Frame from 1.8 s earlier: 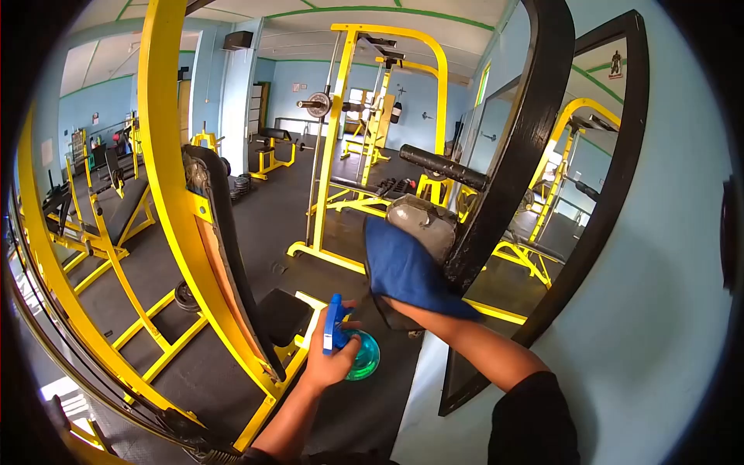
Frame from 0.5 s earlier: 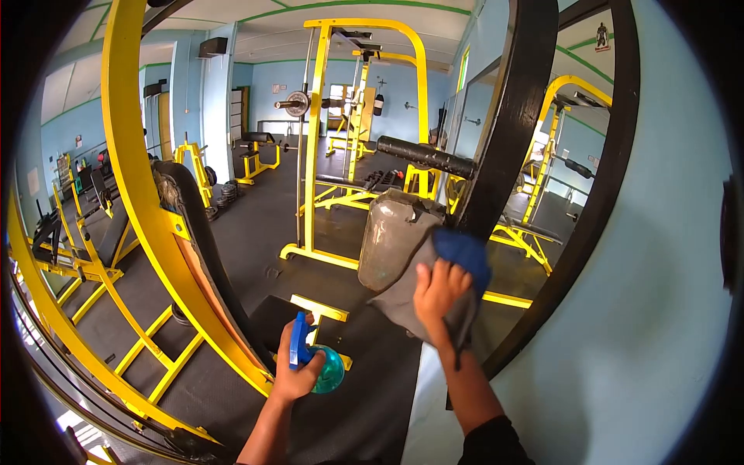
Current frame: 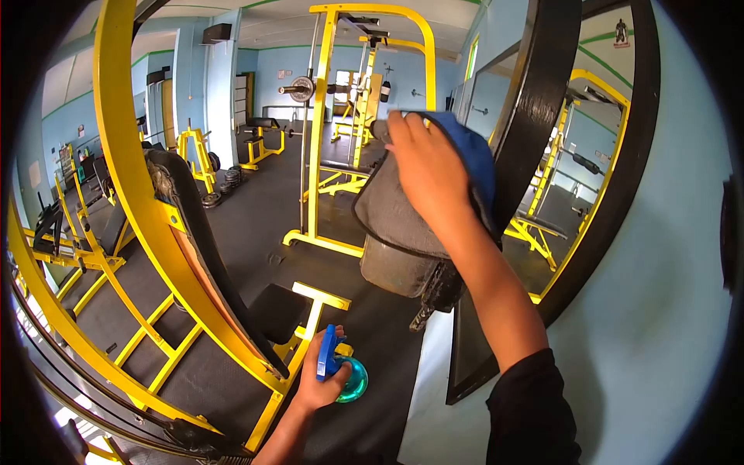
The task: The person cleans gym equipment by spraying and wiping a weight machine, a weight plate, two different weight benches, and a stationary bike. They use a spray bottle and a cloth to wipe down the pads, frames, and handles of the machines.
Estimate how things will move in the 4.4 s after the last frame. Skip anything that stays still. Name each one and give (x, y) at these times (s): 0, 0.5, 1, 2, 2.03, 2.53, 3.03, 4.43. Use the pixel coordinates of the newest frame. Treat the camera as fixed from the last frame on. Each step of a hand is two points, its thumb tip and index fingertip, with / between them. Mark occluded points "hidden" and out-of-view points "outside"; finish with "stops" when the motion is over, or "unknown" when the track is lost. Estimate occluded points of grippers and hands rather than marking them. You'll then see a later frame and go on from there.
teal spray bottle with blue trigger: (343, 370) (337, 408) outside hidden hidden hidden (58, 382) (51, 353)
blue and grey cloth: (428, 186) (412, 311) (376, 383) hidden hidden hidden (58, 358) (60, 335)
left hand: (347, 368)/(336, 332) (343, 407)/(333, 375) outside unknown
right hand: (386, 155)/(398, 127) (420, 297)/(449, 297) (387, 357)/(399, 352) unknown

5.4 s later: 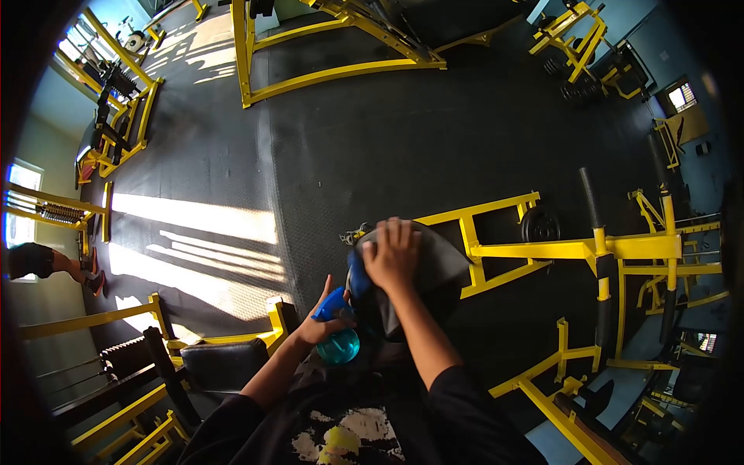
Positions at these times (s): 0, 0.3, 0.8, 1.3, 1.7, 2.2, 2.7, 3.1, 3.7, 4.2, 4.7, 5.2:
teal spray bottle with blue trigger: (336, 334) (334, 330) (330, 331) (331, 337) (337, 350) (332, 346) (303, 338) (324, 346) (436, 357) (551, 373) (570, 365) (575, 354)
blue and grey cloth: (409, 262) (415, 299) (391, 277) (423, 265) (383, 273) (420, 306) (365, 272) (378, 311) (485, 344) (565, 367) (603, 344) (599, 321)
left hand: (343, 329)/(328, 279) (340, 327)/(324, 275) (335, 328)/(324, 276) (337, 334)/(325, 281) (342, 349)/(329, 297) (340, 343)/(333, 292) (312, 334)/(298, 283) (332, 344)/(327, 291) (436, 362)/(469, 329) (550, 373)/(576, 349) (566, 367)/(593, 322) (575, 355)/(588, 302)
right hand: (373, 247)/(388, 229) (393, 306)/(407, 276) (354, 287)/(362, 258) (438, 242)/(444, 247) (350, 259)/(361, 252) (424, 318)/(451, 311) (340, 282)/(346, 254) (363, 329)/(365, 300) (489, 362)/(494, 350) (568, 379)/(572, 360) (611, 345)/(605, 324) (599, 334)/(601, 321)

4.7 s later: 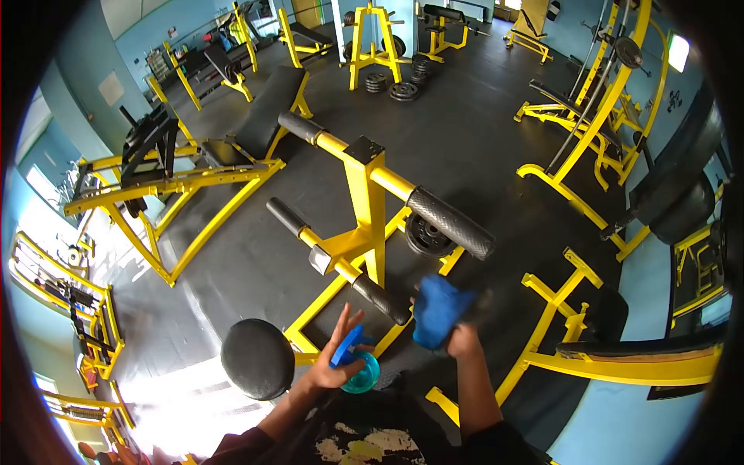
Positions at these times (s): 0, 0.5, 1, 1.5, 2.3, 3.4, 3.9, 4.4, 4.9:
teal spray bottle with blue trigger: (357, 364) (356, 350) (344, 348) (364, 385) (244, 280) (264, 252) (266, 244) (375, 307) (403, 308)
blue and grey cloth: (442, 309) (376, 301) (388, 313) (399, 348) (292, 239) (403, 295) (491, 250) (422, 218) (496, 236)
left hand: (362, 366)/(350, 310) (361, 351)/(344, 295) (349, 352)/(329, 294) (369, 389)/(389, 358) (251, 279)/(249, 244) (267, 244)/(259, 205) (266, 242)/(268, 203) (377, 310)/(356, 261) (410, 317)/(403, 268)
right hand: (451, 303)/(429, 289) (379, 314)/(388, 297) (387, 294)/(376, 303) (401, 359)/(394, 337) (282, 235)/(295, 210) (443, 277)/(425, 267) (515, 224)/(496, 210) (446, 249)/(432, 196) (511, 218)/(486, 206)

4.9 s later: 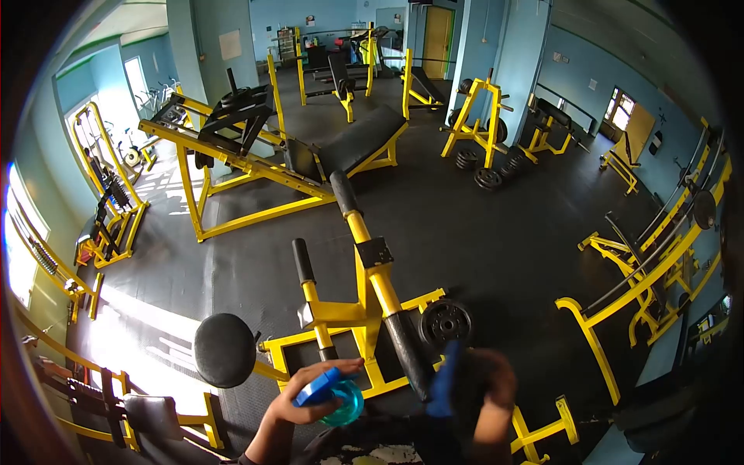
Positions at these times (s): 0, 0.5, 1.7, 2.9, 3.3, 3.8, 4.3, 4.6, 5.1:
teal spray bottle with blue trigger: (334, 399) (372, 389) (442, 325) (473, 323) (487, 318) (474, 327) (439, 357) (422, 384) (367, 382)
blue and grey cloth: (460, 384) (386, 187) (437, 259) (475, 280) (443, 331) (438, 328) (354, 277) (369, 326) (358, 334)
left hand: (337, 408)/(353, 370) (378, 403)/(380, 362) (447, 330)/(439, 300) (479, 324)/(476, 303) (488, 328)/(487, 304) (480, 338)/(471, 317) (441, 360)/(423, 342) (421, 385)/(405, 370) (361, 381)/(350, 379)
right hand: (483, 375)/(469, 352) (376, 176)/(374, 160) (448, 250)/(445, 250) (470, 273)/(469, 266) (448, 333)/(438, 329) (431, 332)/(427, 329) (366, 331)/(371, 296) (365, 342)/(365, 319) (365, 351)/(362, 331)

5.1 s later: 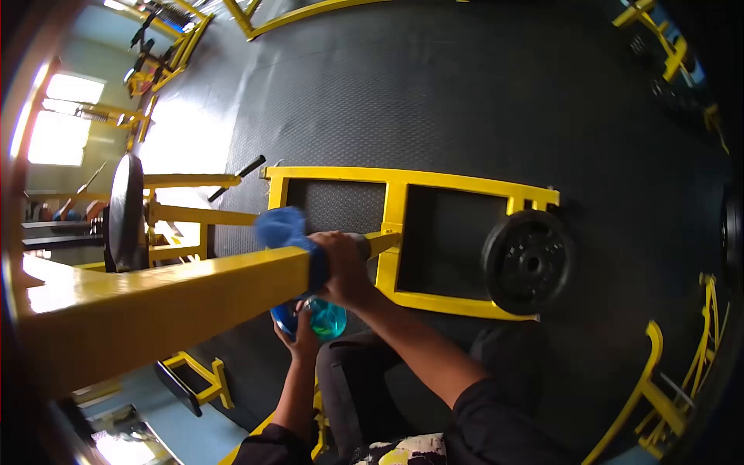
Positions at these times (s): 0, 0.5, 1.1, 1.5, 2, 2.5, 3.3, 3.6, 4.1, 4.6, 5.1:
teal spray bottle with blue trigger: (316, 317) (340, 313) (343, 330) (345, 340) (355, 334) (458, 314) (481, 313) (481, 296) (478, 293) (477, 287) (474, 276)
blue and grey cloth: (295, 242) (387, 232) (336, 258) (381, 241) (388, 238) (529, 218) (611, 261) (577, 255) (541, 232) (544, 232) (542, 281)
left hand: (305, 312)/(291, 300) (334, 309)/(300, 297) (337, 326)/(308, 312) (340, 336)/(309, 321) (352, 327)/(327, 308) (462, 309)/(473, 292) (489, 308)/(496, 295) (485, 295)/(492, 260) (485, 290)/(489, 255) (481, 285)/(491, 251) (479, 274)/(494, 239)
right hand: (294, 289)/(302, 241) (371, 251)/(375, 235) (322, 283)/(321, 239) (368, 252)/(377, 228) (381, 248)/(376, 233) (570, 212)/(548, 204) (640, 283)/(636, 261) (565, 276)/(560, 269) (529, 252)/(533, 234) (508, 252)/(516, 230) (527, 303)/(534, 287)

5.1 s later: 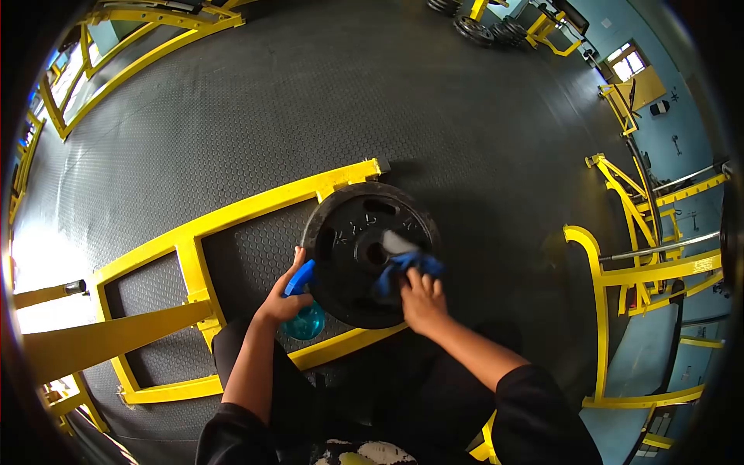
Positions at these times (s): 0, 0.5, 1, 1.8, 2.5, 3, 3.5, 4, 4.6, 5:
teal spray bottle with blue trigger: (302, 310) (299, 305) (298, 306) (292, 303) (295, 307) (294, 306) (261, 311) (263, 309) (259, 308) (248, 384)
blue and grey cloth: (406, 265) (372, 234) (400, 265) (339, 202) (434, 252) (404, 313) (318, 228) (319, 250) (440, 272) (456, 295)
left hand: (308, 303)/(303, 250) (305, 299)/(303, 245) (305, 298)/(303, 243) (301, 289)/(294, 251) (302, 298)/(299, 251) (299, 297)/(295, 251) (270, 301)/(256, 263) (269, 302)/(254, 264) (263, 299)/(254, 264) (248, 379)/(231, 333)
right hand: (402, 304)/(399, 279) (330, 264)/(324, 232) (381, 289)/(401, 261) (296, 241)/(299, 228) (421, 203)/(425, 215) (371, 321)/(403, 305) (297, 228)/(298, 207) (296, 285)/(290, 267) (455, 260)/(454, 249) (480, 282)/(466, 281)

